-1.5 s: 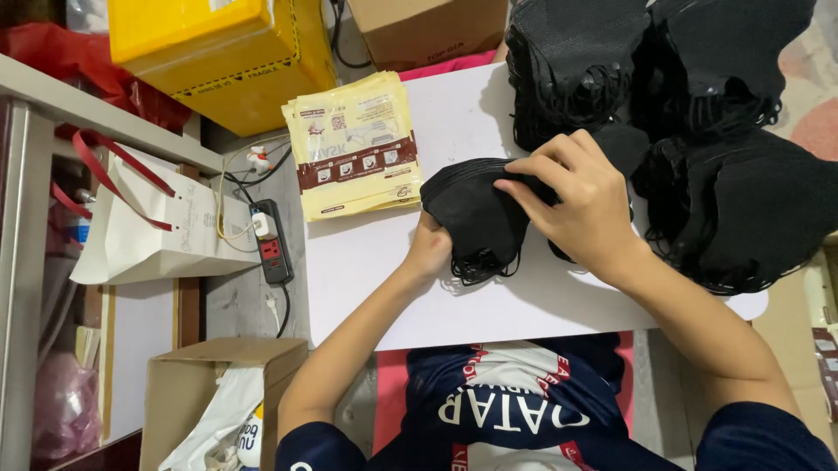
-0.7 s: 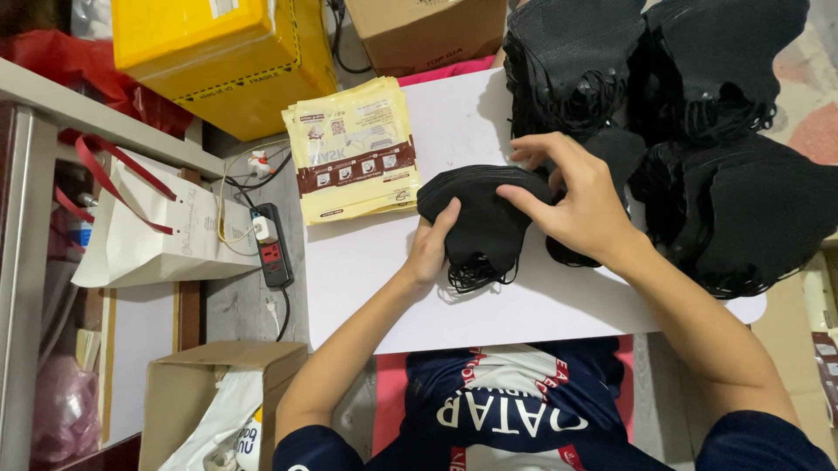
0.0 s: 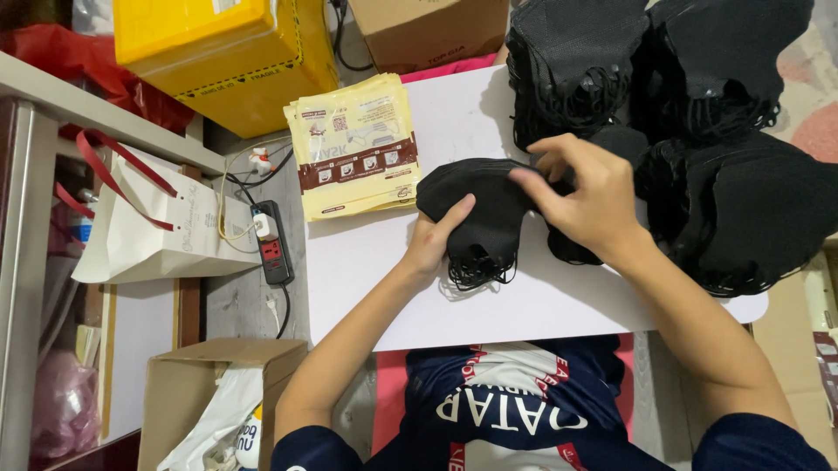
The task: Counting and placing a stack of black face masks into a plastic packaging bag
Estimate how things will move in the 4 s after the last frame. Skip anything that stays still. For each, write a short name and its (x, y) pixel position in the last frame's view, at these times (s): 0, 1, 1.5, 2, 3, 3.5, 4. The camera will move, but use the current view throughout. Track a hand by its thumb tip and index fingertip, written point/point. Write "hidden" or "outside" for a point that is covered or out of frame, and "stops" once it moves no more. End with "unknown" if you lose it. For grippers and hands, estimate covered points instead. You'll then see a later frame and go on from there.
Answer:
left hand: (479, 199)/(467, 180) (475, 184)/(472, 177) (467, 187)/(476, 185) (466, 187)/(477, 181) (462, 186)/(466, 174) (443, 186)/(465, 168) (427, 186)/(466, 162)
right hand: (516, 168)/(531, 153) (594, 159)/(593, 132) (601, 154)/(601, 149) (601, 142)/(596, 138) (498, 187)/(485, 171) (499, 171)/(489, 152) (500, 172)/(491, 152)

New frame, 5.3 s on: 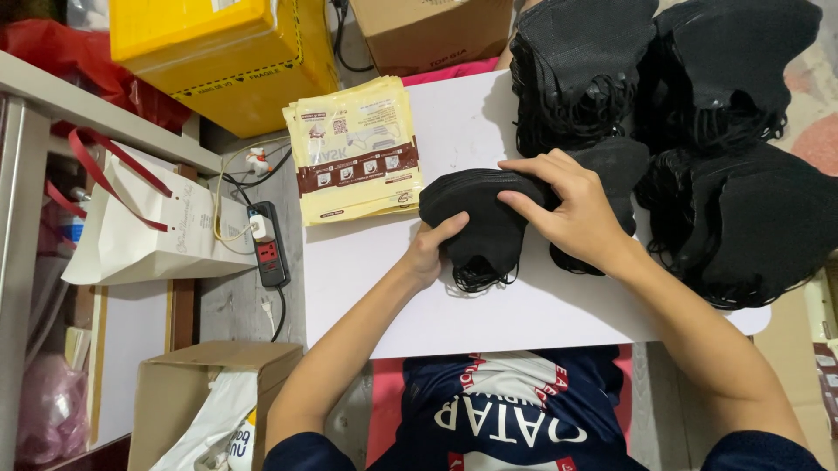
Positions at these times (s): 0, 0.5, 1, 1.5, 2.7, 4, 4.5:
left hand: (474, 214)/(473, 189) (481, 204)/(478, 185) (483, 202)/(477, 186) (458, 193)/(478, 189) (456, 191)/(479, 191) (436, 203)/(475, 193) (468, 212)/(470, 191)
right hand: (504, 189)/(501, 165) (506, 184)/(505, 160) (507, 188)/(505, 159) (587, 184)/(585, 171) (627, 185)/(627, 186) (506, 188)/(504, 182) (502, 191)/(510, 168)

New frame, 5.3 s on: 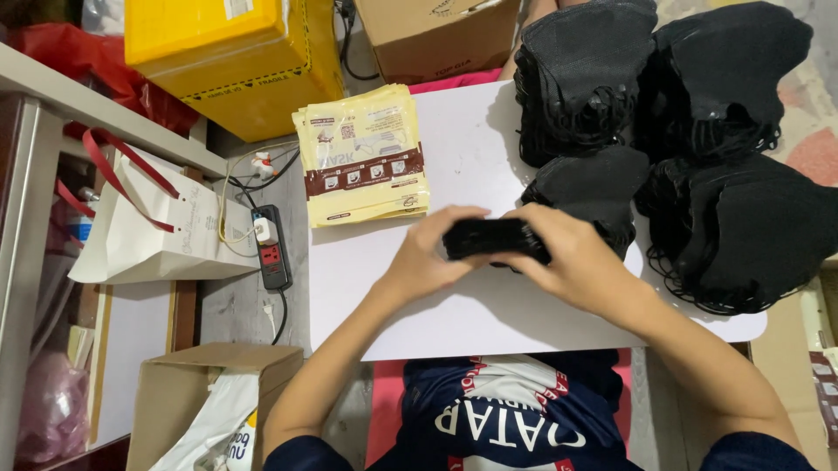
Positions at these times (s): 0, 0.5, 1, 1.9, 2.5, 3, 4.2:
stack of black face masks: (491, 239) (483, 245) (482, 241) (506, 240) (512, 232) (509, 237) (479, 208)
left hand: (491, 258)/(486, 213) (479, 252)/(475, 229) (476, 250)/(474, 227) (527, 269)/(523, 223) (515, 247)/(516, 224) (515, 245)/(521, 214) (453, 173)/(464, 173)
right hand: (501, 253)/(502, 219) (480, 261)/(484, 201) (479, 263)/(483, 199) (521, 244)/(533, 214) (523, 240)/(545, 168) (527, 230)/(515, 210) (595, 199)/(611, 147)

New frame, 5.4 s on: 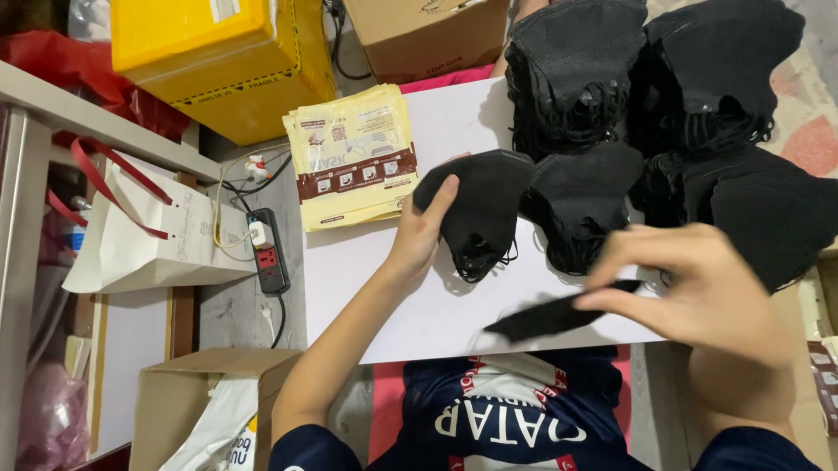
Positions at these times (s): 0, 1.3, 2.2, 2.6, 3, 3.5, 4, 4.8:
stack of black face masks: (478, 207) (491, 215) (479, 234) (491, 240) (496, 240) (497, 234) (491, 239) (496, 216)
left hand: (455, 178)/(469, 157) (472, 219)/(476, 170) (475, 241)/(461, 224) (490, 269)/(466, 229) (520, 274)/(513, 212) (517, 260)/(519, 215) (508, 261)/(491, 234) (500, 235)/(491, 236)
right hand: (579, 312)/(589, 298) (512, 215)/(517, 178) (482, 250)/(478, 188) (500, 246)/(499, 215) (524, 240)/(525, 210) (529, 235)/(529, 204) (525, 242)/(527, 209) (527, 213)/(532, 181)

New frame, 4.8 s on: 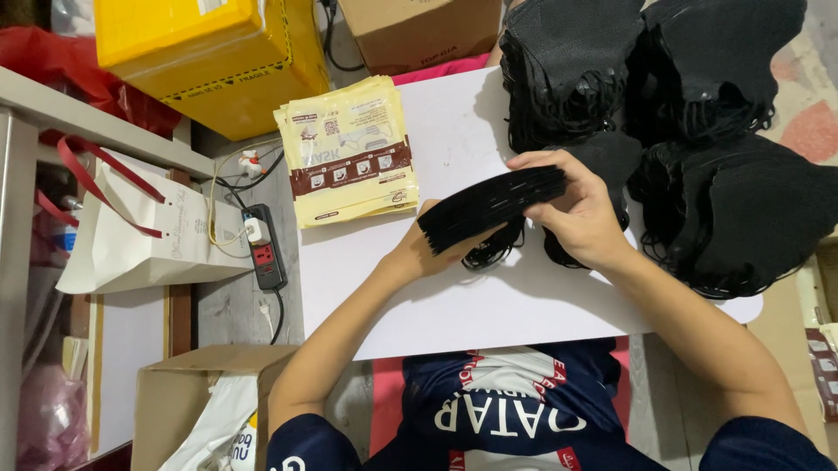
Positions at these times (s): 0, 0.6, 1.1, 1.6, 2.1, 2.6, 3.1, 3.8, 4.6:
stack of black face masks: (490, 209) (487, 228) (463, 188) (462, 188) (468, 191) (469, 192) stops
left hand: (494, 229)/(485, 230) (502, 231)/(505, 204) (496, 228)/(493, 195) (496, 225)/(491, 192) (494, 223)/(489, 190) (495, 220)/(488, 187) (494, 217)/(486, 184) (495, 210)/(486, 177) (490, 206)/(480, 172)
right hand: (521, 206)/(526, 173) (508, 219)/(495, 195) (498, 200)/(494, 192) (507, 204)/(493, 207) (511, 200)/(492, 197) (510, 204)/(497, 208) (509, 205)/(500, 216) (506, 209)/(488, 204) (504, 212)/(499, 222)

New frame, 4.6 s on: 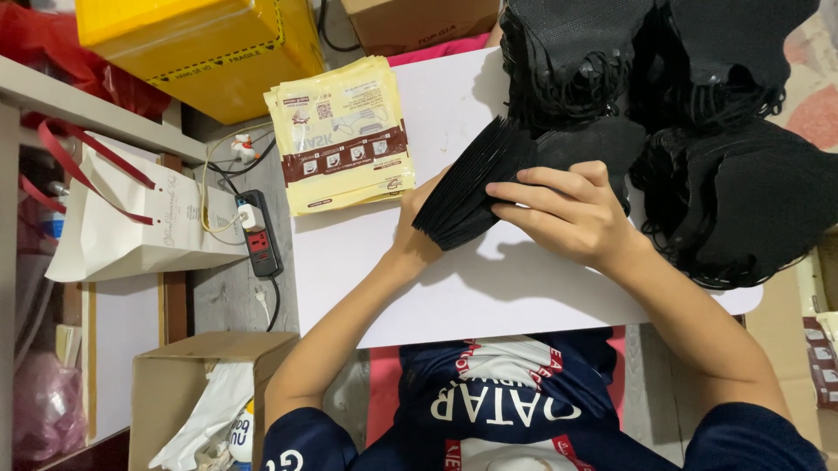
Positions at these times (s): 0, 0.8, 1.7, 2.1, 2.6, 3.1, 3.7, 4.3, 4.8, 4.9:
stack of black face masks: (473, 183) (474, 183) (479, 188) (480, 190) (478, 191) (479, 191) (472, 228) (492, 229) (504, 258) (505, 265)
left hand: (491, 193)/(480, 158) (489, 199)/(477, 156) (493, 195)/(479, 148) (493, 200)/(481, 148) (489, 196)/(478, 147) (491, 198)/(481, 150) (487, 206)/(494, 172) (489, 234)/(481, 231) (500, 252)/(471, 265) (506, 256)/(475, 265)
right hand: (505, 200)/(500, 210) (507, 195)/(487, 196) (507, 197)/(485, 197) (507, 199)/(483, 199) (503, 206)/(487, 212) (502, 208)/(482, 204) (491, 237)/(491, 229) (531, 165)/(528, 133) (516, 210)/(496, 196) (516, 210)/(492, 186)

